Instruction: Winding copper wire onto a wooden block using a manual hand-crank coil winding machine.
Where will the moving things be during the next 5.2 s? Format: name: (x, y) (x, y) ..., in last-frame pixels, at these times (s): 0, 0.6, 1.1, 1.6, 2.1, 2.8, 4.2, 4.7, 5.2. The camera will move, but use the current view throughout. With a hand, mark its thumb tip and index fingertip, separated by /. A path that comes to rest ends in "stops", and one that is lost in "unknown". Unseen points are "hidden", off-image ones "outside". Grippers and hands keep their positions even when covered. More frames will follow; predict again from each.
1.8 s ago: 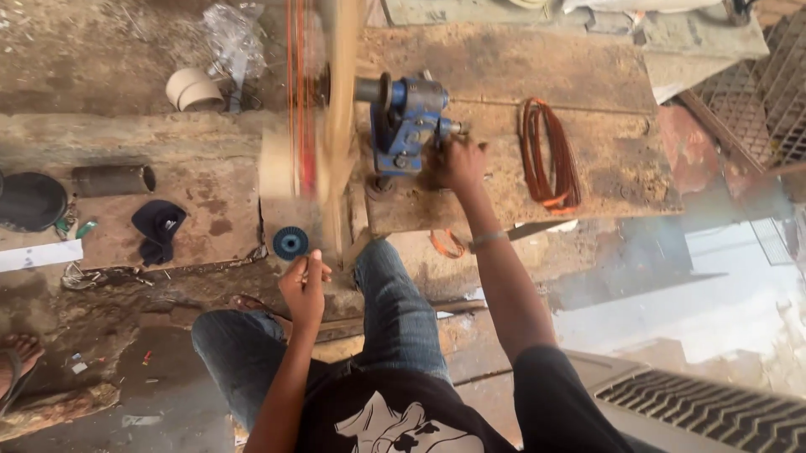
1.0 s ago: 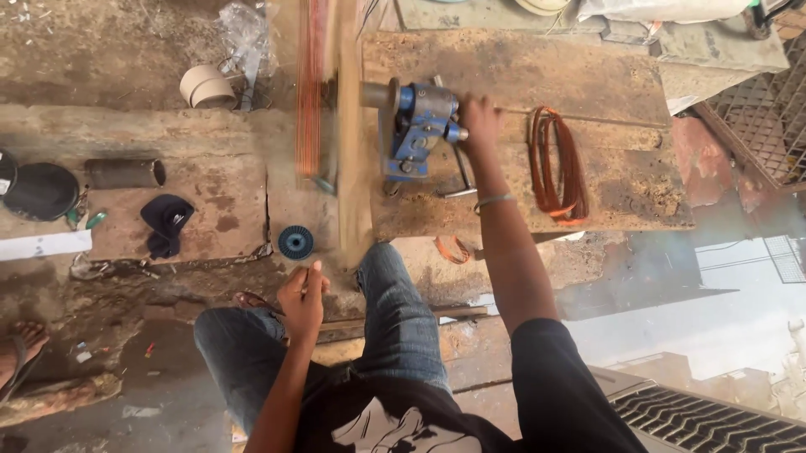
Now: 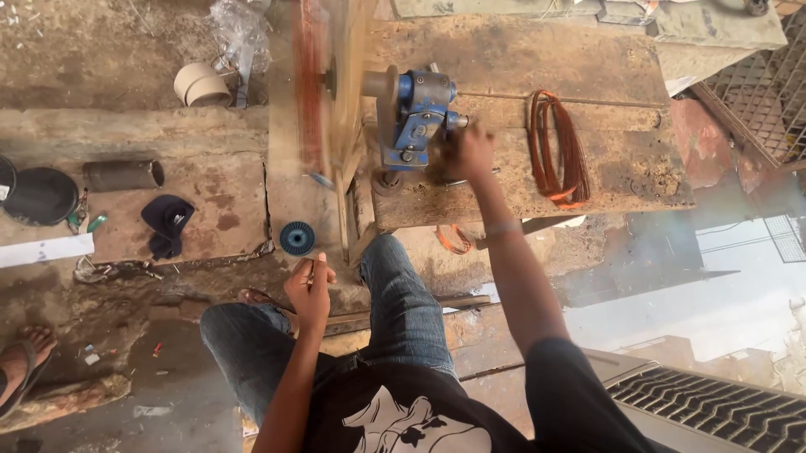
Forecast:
blue crank handle with black grip: (451, 138) (467, 78) (463, 163) (459, 98) (485, 127) (463, 162) (453, 117) (482, 101) (448, 147)
right hand: (442, 149)/(448, 136) (466, 59)/(470, 47) (471, 179)/(473, 181) (452, 107)/(449, 83) (490, 121)/(502, 117) (468, 178)/(475, 183) (441, 125)/(452, 97) (501, 66)/(501, 69) (439, 177)/(452, 175)

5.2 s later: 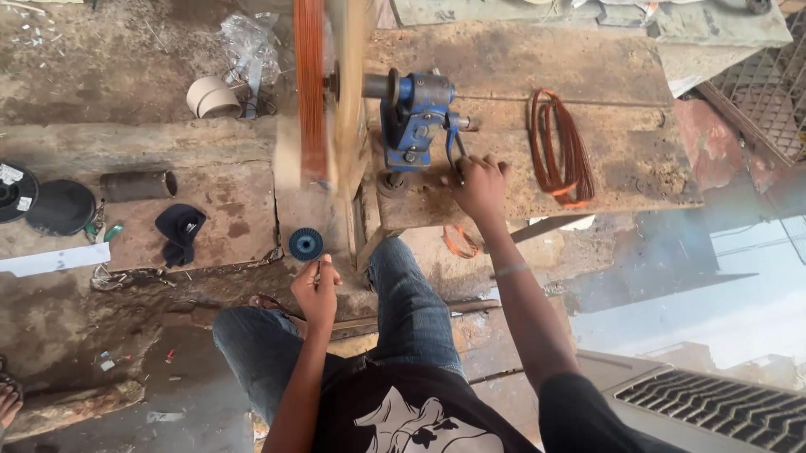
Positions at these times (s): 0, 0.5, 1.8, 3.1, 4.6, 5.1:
blue crank handle with black grip: (453, 148) (466, 77) (466, 152) stops
copper wire coil: (311, 86) (316, 77) (311, 73) (329, 96) stops
left hand: (327, 257)/(335, 276) (325, 259)/(334, 280) (326, 264)/(339, 282) (311, 211)/(322, 202) (278, 65)/(283, 63) (269, 72)/(281, 46)
right hand: (445, 178)/(458, 175) (475, 53)/(475, 47) (492, 176)/(483, 169) (443, 170)/(443, 151) (320, 45)/(326, 62) (306, 42)/(301, 45)

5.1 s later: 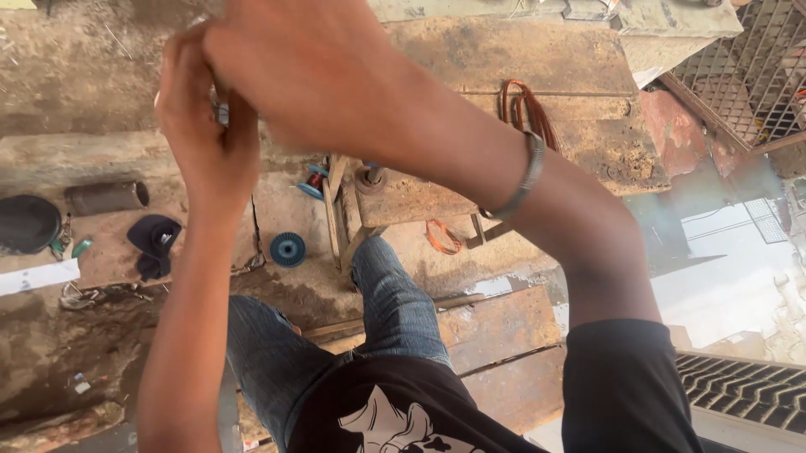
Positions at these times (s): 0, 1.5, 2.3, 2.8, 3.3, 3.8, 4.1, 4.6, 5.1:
wooden winding block with white pegs: (325, 99) (325, 99) (324, 100) (324, 87) (319, 75) (323, 91) (321, 65) (315, 61) (313, 69)
copper wire coil: (287, 98) (287, 98) (287, 98) (279, 80) (253, 62) (254, 95) (245, 66) (257, 33) (228, 34)
left hand: (229, 76)/(239, 50) (367, 287)/(352, 221) (201, 91)/(199, 90) outside/(261, 32) outside/(241, 7) (264, 46)/(266, 68) (246, 52)/(267, 67) outside/(252, 17) outside/(211, 3)
right hand: (264, 44)/(259, 47) (425, 222)/(422, 206) (340, 216)/(339, 207) (253, 190)/(305, 107) (231, 141)/(259, 88) (257, 124)/(250, 135) (254, 103)/(253, 135) (250, 87)/(256, 123) (228, 92)/(227, 98)

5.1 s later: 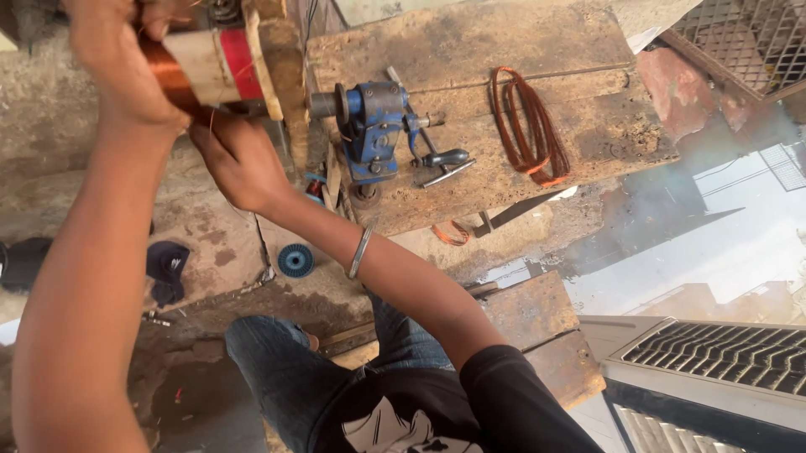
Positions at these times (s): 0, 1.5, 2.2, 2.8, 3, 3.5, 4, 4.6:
wooden winding block with white pegs: (285, 82) (291, 113) stops
copper wire coil: (169, 76) (277, 266) (341, 286) (338, 276) (337, 283) (326, 303) (294, 255) (535, 113)
left hand: (141, 25)/(158, 35) (322, 244)/(316, 240) (316, 245)/(336, 224) (333, 242)/(330, 241) (320, 238)/(324, 240) (315, 242)/(317, 246) (205, 234)/(186, 194) (196, 164)/(183, 145)
right hand: (197, 120)/(199, 125) (349, 234)/(334, 224) (352, 204)/(336, 197) (355, 230)/(357, 234) (349, 233)/(351, 208) (328, 261)/(340, 241) (397, 266)/(401, 268) (559, 165)/(579, 163)

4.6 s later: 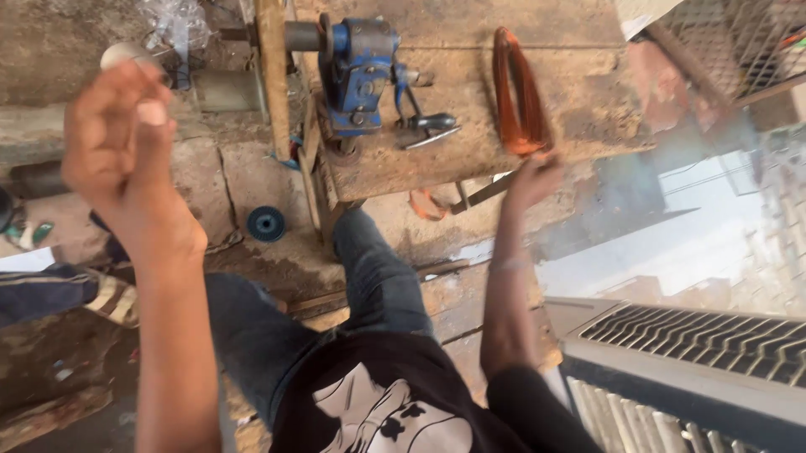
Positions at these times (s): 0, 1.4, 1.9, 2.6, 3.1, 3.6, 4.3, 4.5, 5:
blue crank handle with black grip: (413, 115) (420, 80) (400, 44) (413, 120) (402, 62) (410, 123) (405, 94) (399, 127) (407, 40)
wooden winding block with white pegs: (272, 44) (264, 53) (277, 57) (255, 63) (278, 60) (259, 60) (279, 59) (270, 60) (272, 53)
copper wire coil: hidden (244, 27) (237, 61) (241, 33) (258, 61) (239, 63) (253, 53) (251, 56) (257, 62)
left hand: (158, 104)/(144, 83) (281, 238)/(299, 248) (275, 242)/(293, 248) (280, 244)/(294, 258) (281, 249)/(288, 277) (274, 243)/(287, 272) (275, 249)/(288, 273) (276, 244)/(291, 262) (279, 247)/(294, 264)
right hand: (539, 155)/(559, 154) (460, 13)/(464, 47) outside/(414, 19) (467, 90)/(463, 125) (409, 26)/(412, 42) (465, 104)/(462, 139) (410, 82)/(415, 82) (422, 130)/(424, 149) outside/(455, 2)

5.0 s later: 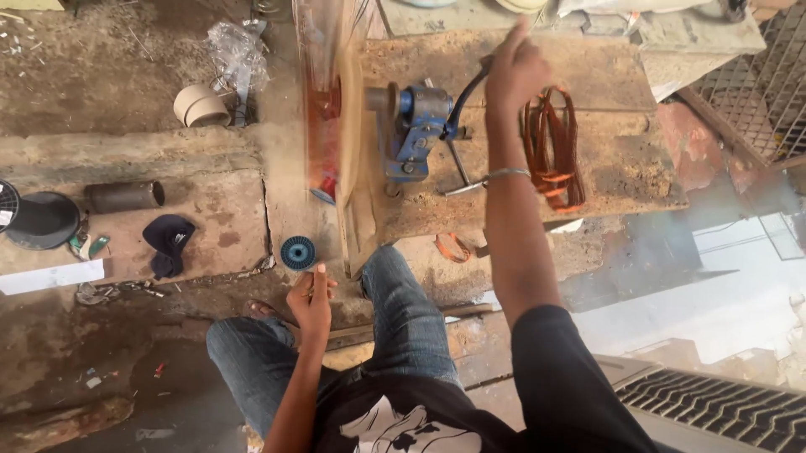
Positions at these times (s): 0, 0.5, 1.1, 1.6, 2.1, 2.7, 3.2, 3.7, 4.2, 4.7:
blue crank handle with black grip: (467, 93) (449, 161) (458, 95) (461, 162) (457, 112) (480, 120) (450, 146) (476, 97) (450, 162) (462, 88)
right hand: (528, 18)/(504, 58) (463, 169)/(462, 182) (477, 49)/(474, 75) (495, 162)/(496, 186) (461, 69)/(458, 94) (536, 74)/(514, 107) (451, 146)/(456, 154) (522, 33)/(507, 74) (461, 167)/(466, 186) (492, 28)/(482, 63)

